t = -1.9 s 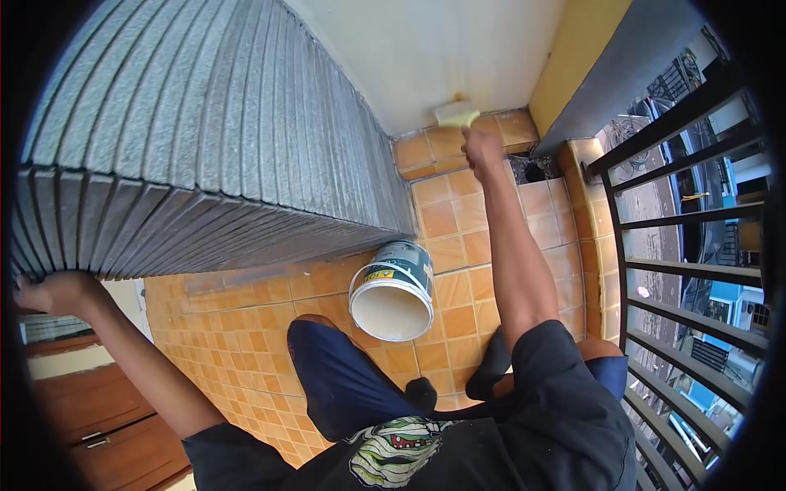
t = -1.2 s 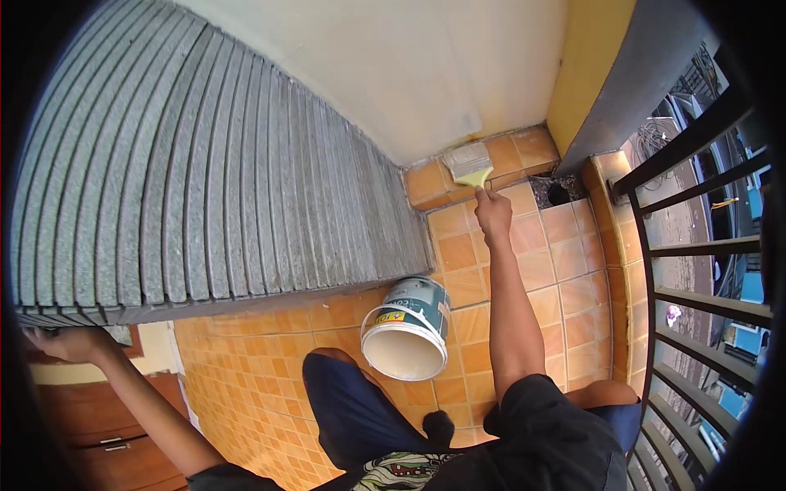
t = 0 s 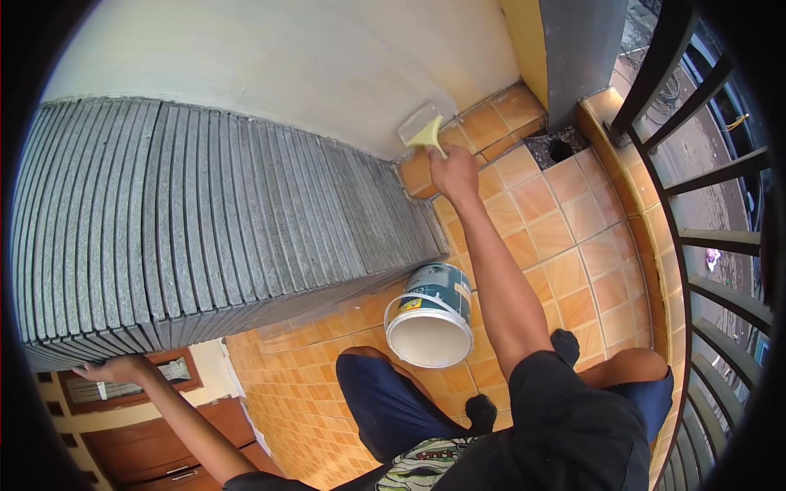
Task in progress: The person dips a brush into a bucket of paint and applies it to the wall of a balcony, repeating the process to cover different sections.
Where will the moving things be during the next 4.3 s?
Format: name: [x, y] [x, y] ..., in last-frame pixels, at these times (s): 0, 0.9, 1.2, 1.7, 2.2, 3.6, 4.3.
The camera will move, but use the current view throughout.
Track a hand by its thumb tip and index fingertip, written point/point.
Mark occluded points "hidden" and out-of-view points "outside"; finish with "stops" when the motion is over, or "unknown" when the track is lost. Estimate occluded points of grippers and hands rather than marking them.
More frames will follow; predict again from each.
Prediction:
paintbrush with pale green handle: [425, 131] [404, 116] [447, 142] [377, 70] [443, 131] [465, 137] [430, 112]
right hand: [432, 150]/[441, 150] [421, 142]/[428, 139] [454, 159]/[460, 166] [400, 94]/[410, 98] [451, 145]/[461, 152] [464, 146]/[471, 151] [450, 132]/[456, 128]

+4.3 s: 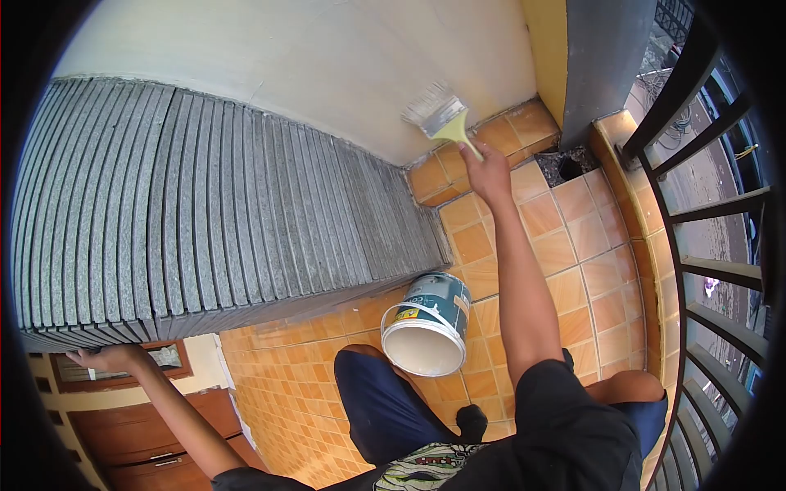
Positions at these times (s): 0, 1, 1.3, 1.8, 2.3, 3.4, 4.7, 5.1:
paintbrush with pale green handle: [446, 122] [437, 114] [459, 101] [457, 79] [494, 139] [492, 117] [492, 116] [500, 132]
right hand: [465, 144]/[470, 140] [467, 149]/[472, 131] [473, 143]/[478, 127] [479, 104]/[474, 112] [504, 144]/[510, 153] [505, 136]/[508, 146] [508, 139]/[509, 143] [501, 147]/[505, 152]

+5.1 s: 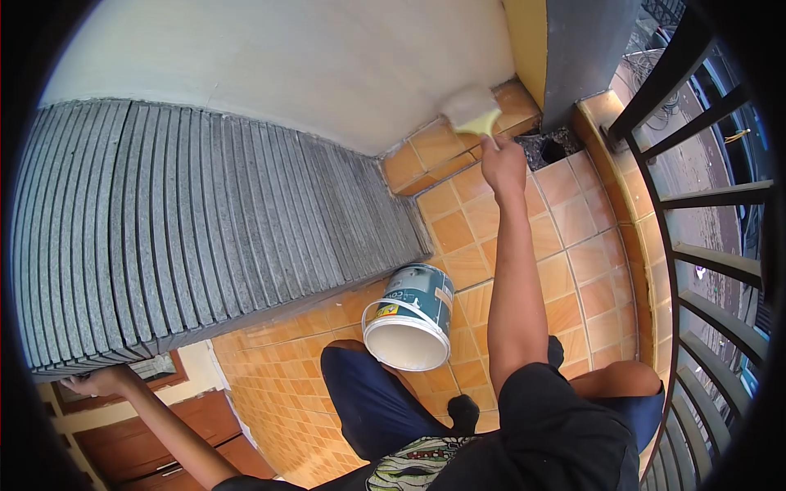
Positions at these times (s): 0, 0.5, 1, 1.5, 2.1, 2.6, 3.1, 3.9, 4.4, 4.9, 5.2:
paintbrush with pale green handle: [475, 117] [460, 106] [453, 130] [246, 26] [412, 25] [469, 85] [431, 123] [464, 116] [385, 167] [488, 106] [455, 122]
left hand: [73, 370]/[62, 374] [72, 362]/[61, 372] [72, 367]/[64, 378] [70, 382]/[58, 370] [73, 382]/[61, 380] [78, 375]/[64, 379] [76, 378]/[64, 378] [70, 379]/[60, 366] [70, 380]/[60, 360] stops
right hand: [477, 132]/[482, 136] [467, 123]/[476, 123] [458, 144]/[466, 152] [303, 65]/[317, 64] [437, 44]/[443, 65] [481, 102]/[485, 113] [438, 154]/[446, 143] [460, 144]/[472, 133] [408, 178]/[407, 165] [492, 133]/[500, 119] [456, 149]/[466, 137]

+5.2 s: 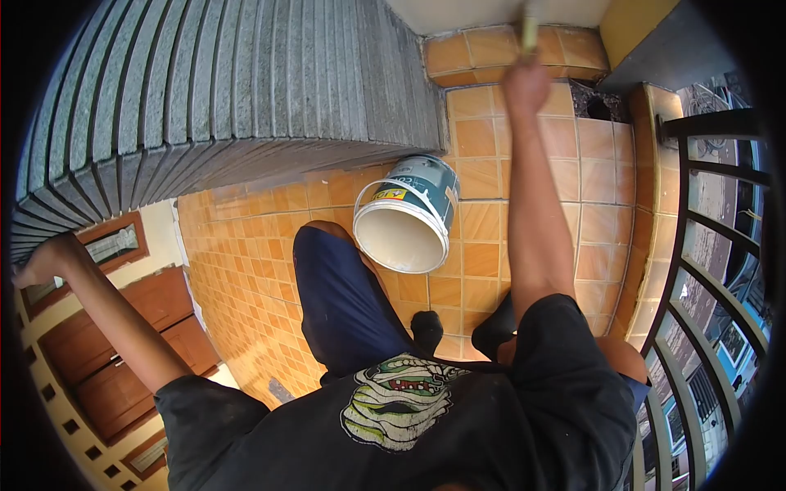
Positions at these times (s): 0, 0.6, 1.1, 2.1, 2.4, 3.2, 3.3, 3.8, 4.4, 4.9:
paintbrush with pale green handle: [529, 33] [484, 55] [488, 42] [594, 41] [549, 26] [487, 43] [560, 36] [554, 30] [611, 9] [618, 12]
right hand: [521, 57]/[533, 53] [480, 77]/[488, 81] [472, 55]/[483, 59] [576, 57]/[594, 59] [533, 47]/[544, 45] [501, 70]/[512, 57] [544, 61]/[559, 55] [547, 61]/[561, 50] [572, 31]/[587, 26] [584, 35]/[601, 30]

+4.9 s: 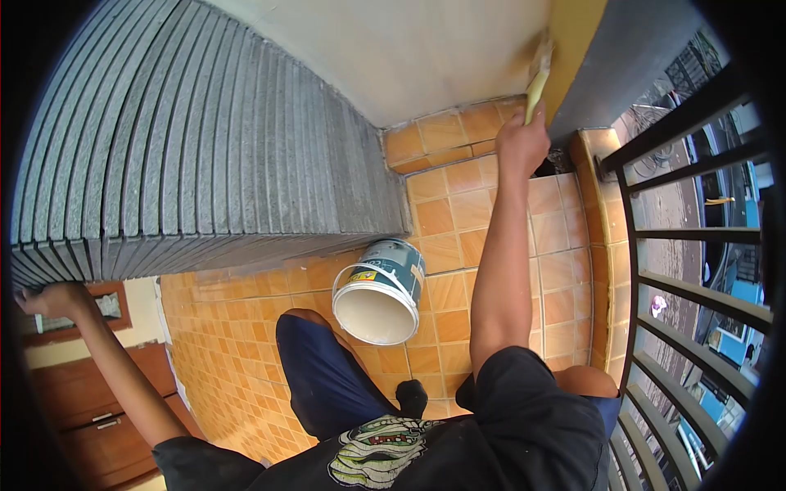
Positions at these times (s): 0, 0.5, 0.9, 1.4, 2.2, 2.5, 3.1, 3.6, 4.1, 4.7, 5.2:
paintbrush with pale green handle: [539, 77] [387, 137] [448, 111] [510, 103] [396, 120] [464, 98] [536, 100] [511, 114] [507, 110] [522, 106] hidden
right hand: [511, 109]/[526, 99] [411, 164]/[411, 147] [458, 133]/[465, 123] [509, 128]/[519, 122] [413, 139]/[420, 127] [471, 117]/[483, 112] [524, 122]/[535, 125] [507, 132]/[512, 137] [513, 123]/[510, 132] [528, 113]/[527, 122] unknown

